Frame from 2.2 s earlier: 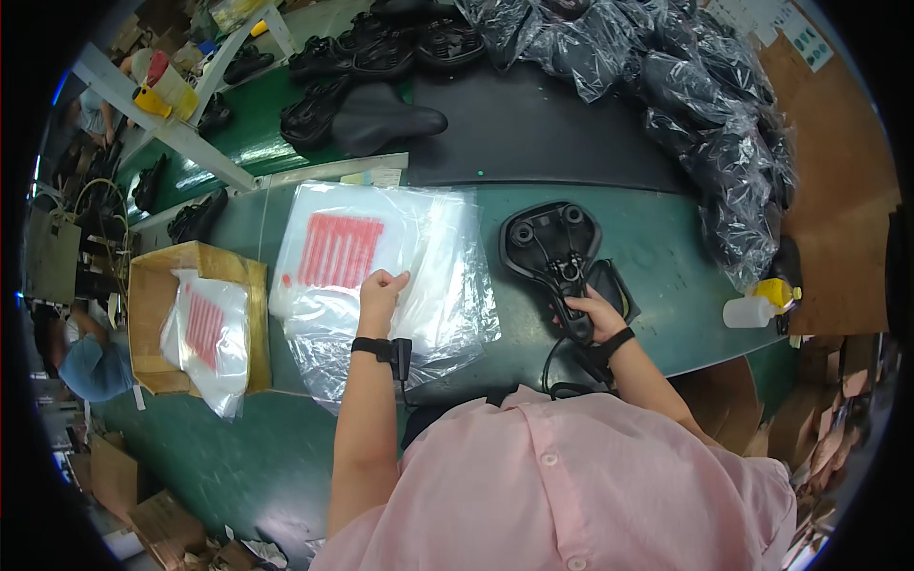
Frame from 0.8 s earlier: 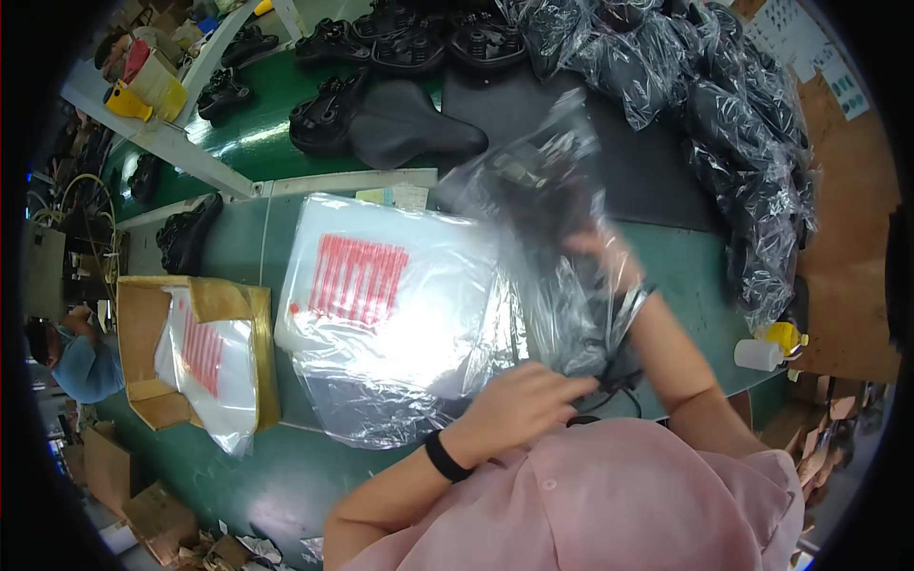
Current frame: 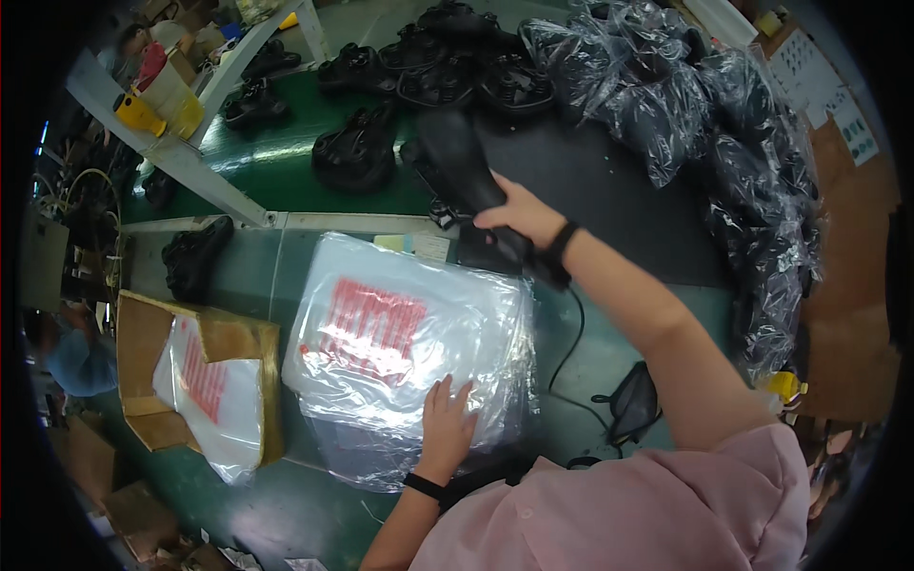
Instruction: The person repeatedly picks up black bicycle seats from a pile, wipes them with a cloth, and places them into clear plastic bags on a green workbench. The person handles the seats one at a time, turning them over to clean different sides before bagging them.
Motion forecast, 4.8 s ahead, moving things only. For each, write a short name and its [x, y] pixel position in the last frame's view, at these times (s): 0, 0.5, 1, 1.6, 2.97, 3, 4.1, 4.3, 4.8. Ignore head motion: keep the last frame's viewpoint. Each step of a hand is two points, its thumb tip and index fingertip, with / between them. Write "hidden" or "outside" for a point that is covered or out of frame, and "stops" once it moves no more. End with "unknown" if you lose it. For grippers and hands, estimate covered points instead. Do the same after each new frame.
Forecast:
black bicycle seat: [457, 171] [602, 303] [593, 354] [577, 372] [592, 245] [620, 230] hidden hidden hidden
black bicycle seat: [354, 151] [354, 151] [354, 151] [354, 151] [354, 151] [354, 151] [439, 212] [501, 313] [598, 460]
clear plastic bag: [421, 350] [421, 350] [424, 367] [430, 373] [572, 269] [605, 249] hidden hidden hidden
left hand: [472, 414]/[469, 383] [479, 401]/[471, 367] [453, 384]/[442, 388] [415, 376]/[423, 382] [562, 453]/[572, 428] [548, 446]/[558, 421] [382, 242]/[360, 217] [421, 335]/[393, 281] [555, 484]/[554, 444]
right hand: [479, 222]/[473, 171] [596, 403]/[601, 323] [620, 374]/[599, 369] [599, 407]/[581, 392] [620, 290]/[609, 275] [649, 264]/[637, 255] [494, 289]/[496, 250] [593, 320]/[591, 253] [613, 402]/[616, 371]

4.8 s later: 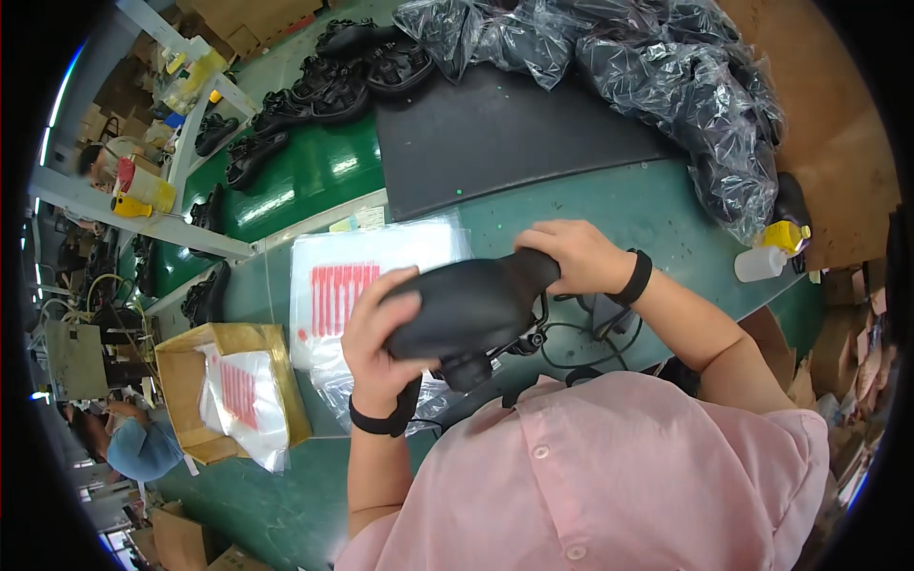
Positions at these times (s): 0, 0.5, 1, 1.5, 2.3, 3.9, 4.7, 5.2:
black bicycle seat: [464, 310] [464, 297] [485, 261] [534, 233] [518, 262] [475, 238] [432, 243] [395, 315]
clear plastic bag: hidden hidden hidden [399, 322] [399, 322] [404, 325] [388, 323] [365, 326]
left hand: [450, 349]/[418, 301] [394, 276]/[411, 258] [569, 329]/[573, 278] [447, 329]/[427, 306] [509, 274]/[516, 295] [428, 320]/[419, 330] [394, 317]/[401, 318] [336, 328]/[344, 330]
right hand: [541, 284]/[521, 250] [541, 334]/[524, 272] [571, 299]/[531, 314] [560, 289]/[577, 253] [544, 257]/[546, 259] [556, 324]/[534, 262] [475, 311]/[468, 266] [458, 324]/[449, 298]

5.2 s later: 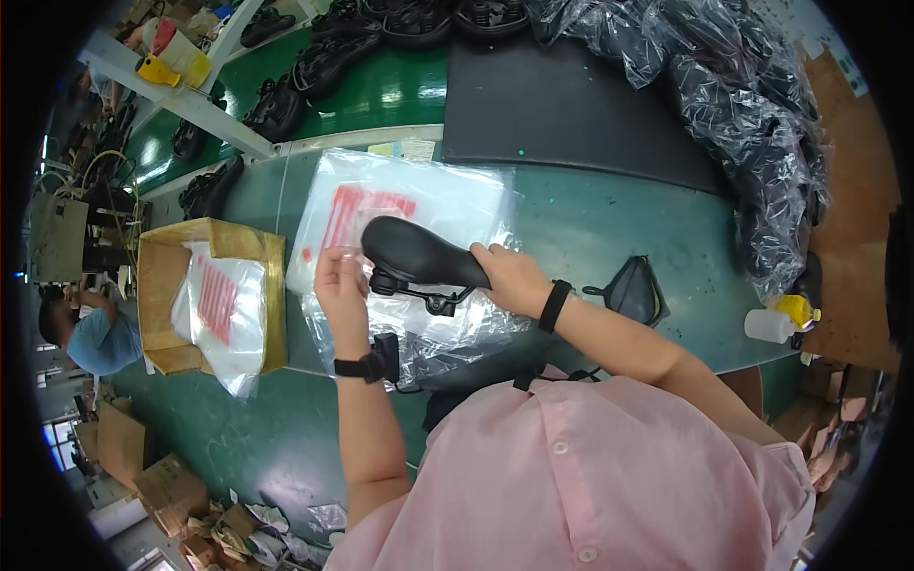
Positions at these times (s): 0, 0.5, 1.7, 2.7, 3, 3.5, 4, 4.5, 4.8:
black bicycle seat: [420, 260] [480, 191] [634, 110] [645, 117] stops
black bicycle seat: [493, 17] [493, 17] [493, 28] [513, 323] [591, 214] [608, 245] [575, 243] [563, 242] [561, 242]
clear plastic bag: [400, 264] [509, 193] [639, 108] [642, 121] stops
left hand: [354, 257]/[361, 261] [555, 376]/[565, 359] [451, 45]/[453, 59] [461, 244]/[477, 250] [553, 340]/[562, 286] [444, 246]/[432, 234] [458, 278]/[456, 278] stops
right hand: [482, 288]/[482, 258] [505, 244]/[502, 233] [621, 179]/[618, 174] [588, 367]/[566, 308] [627, 272]/[583, 299] [656, 307]/[607, 332] [596, 306]/[620, 263] [570, 280]/[558, 279] [571, 281]/[560, 279]

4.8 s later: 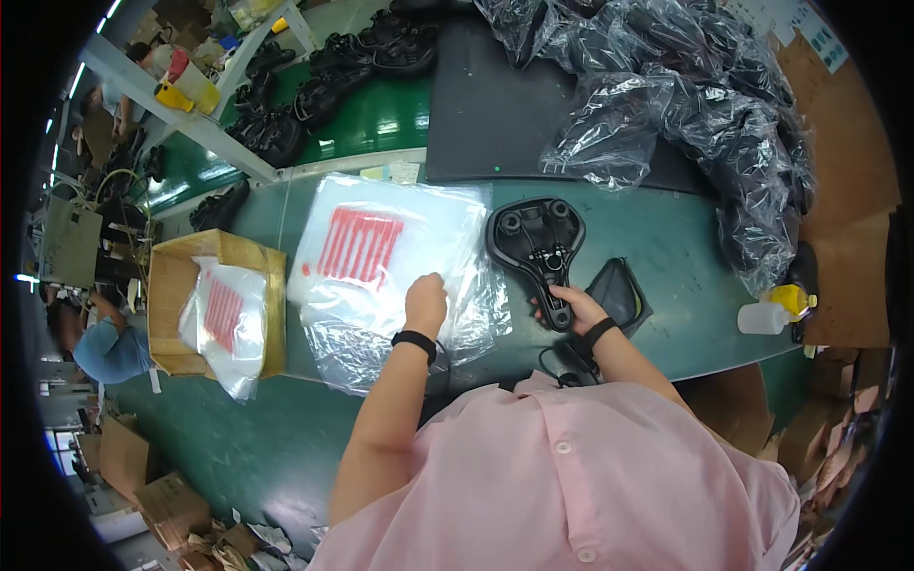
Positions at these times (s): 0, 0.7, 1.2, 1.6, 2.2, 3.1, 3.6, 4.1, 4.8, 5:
black bicycle seat: [537, 248] [468, 212] [424, 213] [417, 212] [412, 220] [539, 106] [540, 96] stops
black bicycle seat: [404, 51] [404, 51] [404, 51] [404, 51] [404, 51] [404, 51] [413, 71] [444, 214] [540, 138] [576, 179]
clear plastic bag: [403, 278] [398, 274] [384, 267] [391, 277] [408, 194] [536, 104] stops
left hand: [442, 288]/[437, 290] [414, 269]/[414, 269] [334, 289]/[339, 287] [355, 275]/[360, 270] [364, 286]/[372, 270] [383, 74]/[381, 91] [386, 84]/[384, 84] [373, 220]/[373, 210] [564, 325]/[596, 273] [553, 211]/[565, 151]
right hand: [551, 286]/[542, 286] [501, 287]/[503, 236] [445, 262]/[446, 240] [469, 263]/[459, 221] [446, 273]/[440, 256] [527, 139]/[524, 142] [514, 176]/[504, 178] [530, 241]/[514, 190] [574, 237]/[545, 275] [585, 247]/[574, 306]

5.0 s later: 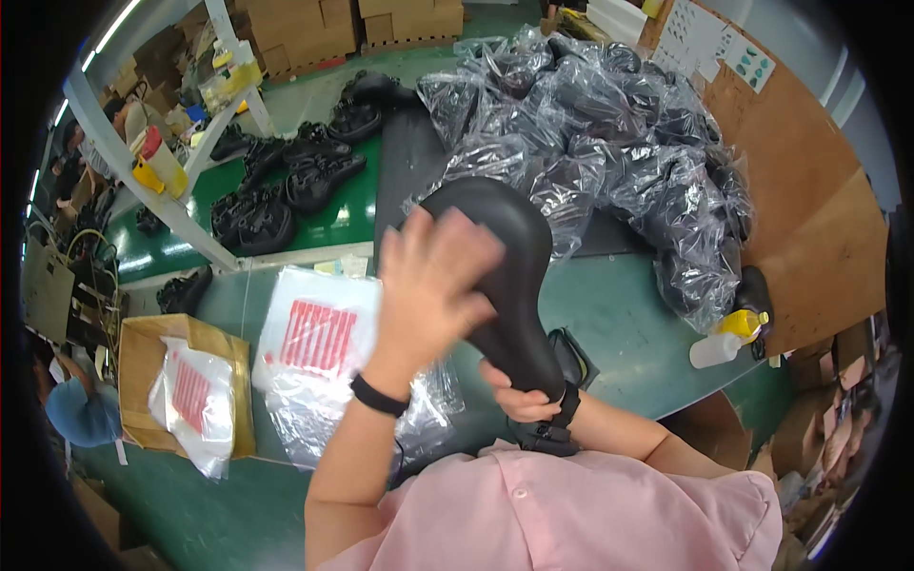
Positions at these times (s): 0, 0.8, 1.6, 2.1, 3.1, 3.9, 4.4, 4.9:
black bicycle seat: [493, 271] [508, 307] [498, 330] [494, 331] [419, 309] [393, 371] [411, 312] [573, 111]
clear plastic bag: hidden [355, 368] [353, 361] [355, 372] [350, 382] [371, 370] [420, 311] [569, 116]
left hand: [474, 303]/[479, 248] [403, 383]/[377, 358] [351, 346]/[336, 334] [382, 440]/[377, 428] [307, 390]/[310, 396] [390, 390]/[395, 375] [535, 417]/[550, 395] [327, 255]/[317, 264]
right hand: [511, 329]/[505, 383] [534, 338]/[523, 355] [514, 362]/[509, 367] [515, 362]/[507, 370] [441, 358]/[443, 330] [448, 392]/[435, 362] [425, 361]/[444, 325] [582, 118]/[576, 115]

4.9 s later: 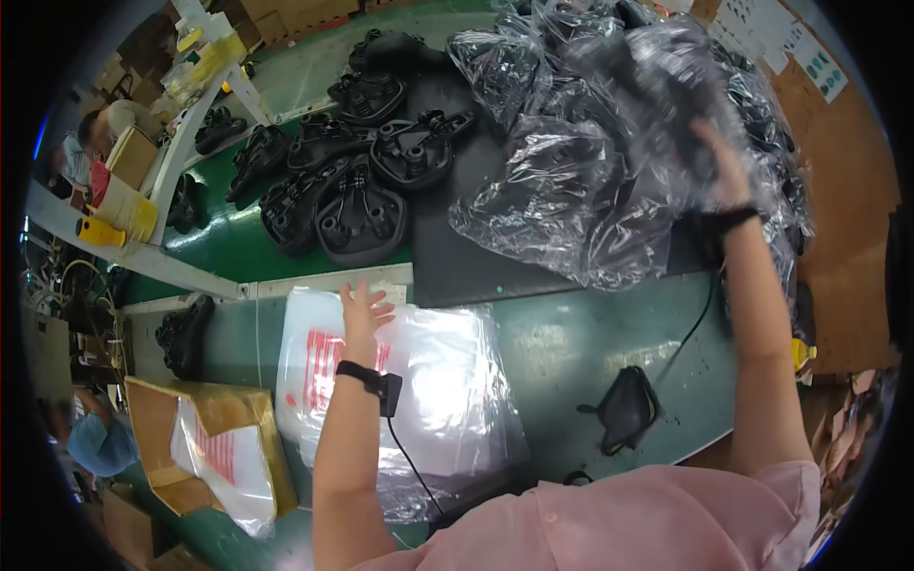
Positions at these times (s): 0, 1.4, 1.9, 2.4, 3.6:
black bicycle seat: [671, 107] [688, 116] stops
black bicycle seat: [360, 218] [445, 423] [500, 490] [588, 448] [562, 462]
clear plastic bag: [668, 114] [686, 118] stops
left hand: [363, 277]/[349, 281] [391, 474]/[328, 440] [372, 540]/[325, 483] [547, 431]/[536, 379] [520, 428]/[513, 386]
right hand: [700, 131]/[688, 122] [556, 362]/[527, 340] [575, 498]/[568, 451] [631, 461]/[572, 497] [628, 472]/[586, 500]

